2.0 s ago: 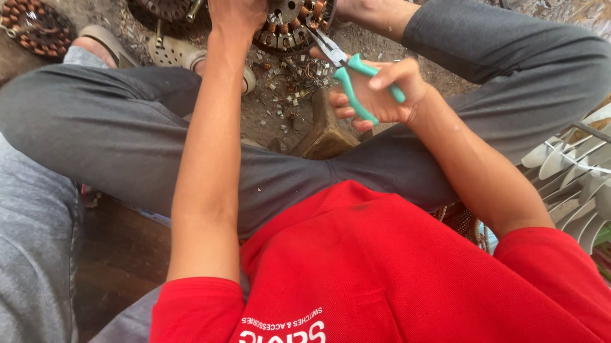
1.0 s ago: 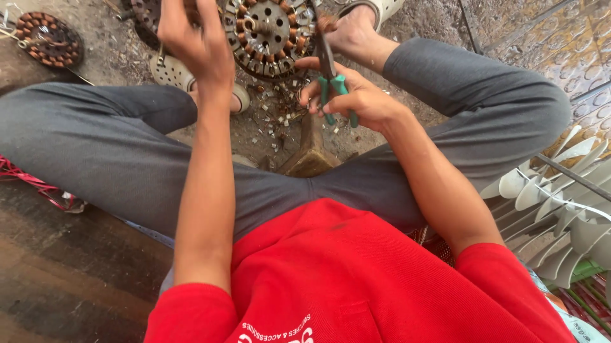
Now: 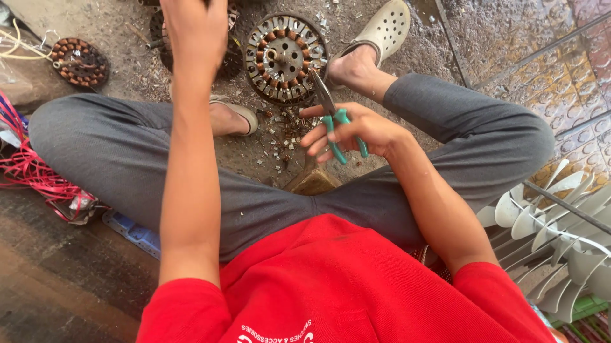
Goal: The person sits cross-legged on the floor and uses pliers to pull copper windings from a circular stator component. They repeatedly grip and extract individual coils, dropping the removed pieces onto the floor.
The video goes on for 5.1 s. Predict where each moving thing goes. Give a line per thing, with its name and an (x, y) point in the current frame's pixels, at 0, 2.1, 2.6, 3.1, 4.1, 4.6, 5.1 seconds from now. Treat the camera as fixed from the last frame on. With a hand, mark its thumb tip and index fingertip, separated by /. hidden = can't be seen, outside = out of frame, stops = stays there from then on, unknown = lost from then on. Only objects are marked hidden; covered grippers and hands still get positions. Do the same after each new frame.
teal-handled pliers: (334, 116) hidden hidden (373, 117) (289, 77) (283, 74) (296, 70)
round stator with copper coils: (284, 59) hidden hidden (286, 58) (245, 53) (223, 50) (223, 47)

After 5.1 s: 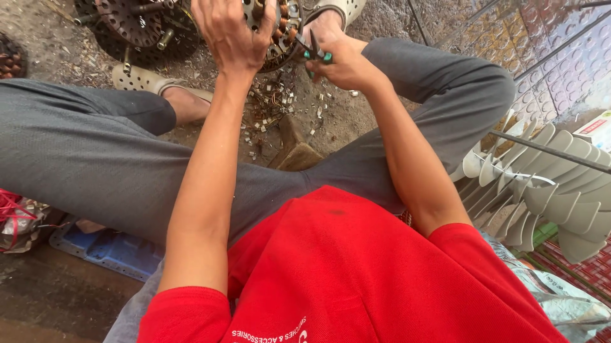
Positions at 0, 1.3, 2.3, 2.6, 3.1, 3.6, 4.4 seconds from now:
teal-handled pliers: (317, 53) (330, 57) (332, 65) (333, 62) (325, 71) (372, 32) (346, 69)
round stator with copper coils: (264, 27) (266, 18) (267, 13) (269, 13) (268, 14) (266, 7) (267, 16)
small copper coil: hidden hidden hidden (300, 41) (306, 33) outside hidden
left hand: (271, 1)/outside (275, 2)/outside outside outside outside outside (279, 6)/outside
right hand: (306, 62)/(310, 66) (342, 61)/(341, 47) (339, 97)/(332, 89) (343, 77)/(343, 59) (335, 75)/(315, 82) (351, 66)/(349, 33) (347, 96)/(335, 79)

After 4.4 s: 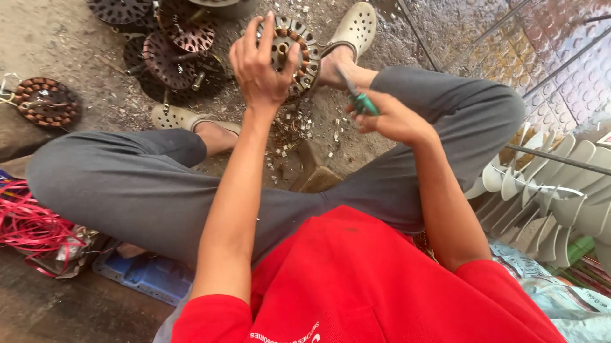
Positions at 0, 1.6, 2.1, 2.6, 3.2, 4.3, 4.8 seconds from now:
teal-handled pliers: (357, 95) (321, 121) (329, 123) (335, 119) (329, 107) (363, 62) (366, 78)
round stator with copper coils: (284, 55) hidden (279, 68) (281, 69) (272, 77) (263, 71) (264, 70)
right hand: (359, 119)/(347, 104) (327, 131)/(308, 129) (332, 136)/(315, 129) (334, 137)/(323, 123) (325, 121)/(341, 81) (347, 70)/(348, 61) (358, 98)/(350, 78)

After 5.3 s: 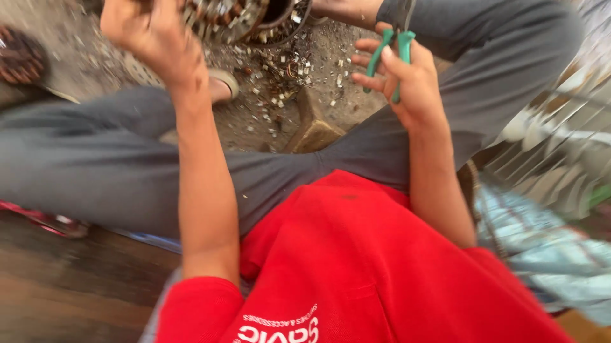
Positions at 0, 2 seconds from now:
teal-handled pliers: (396, 36) (354, 23)
round stator with copper coils: (221, 11) (237, 17)
left hand: outside (216, 12)/outside
right hand: (383, 48)/(376, 26) outside

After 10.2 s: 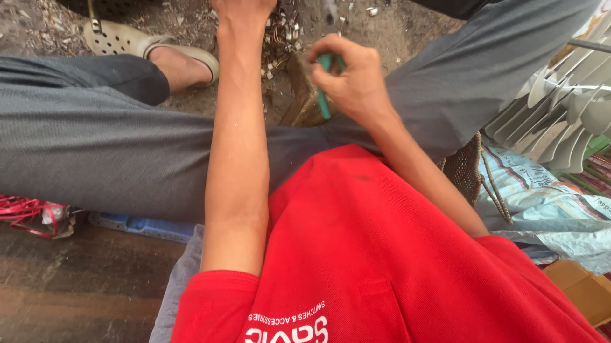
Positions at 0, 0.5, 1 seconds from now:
teal-handled pliers: (327, 59) (330, 53) (374, 74)
right hand: (314, 63)/(311, 53) (320, 39)/(315, 25) (360, 79)/(376, 2)

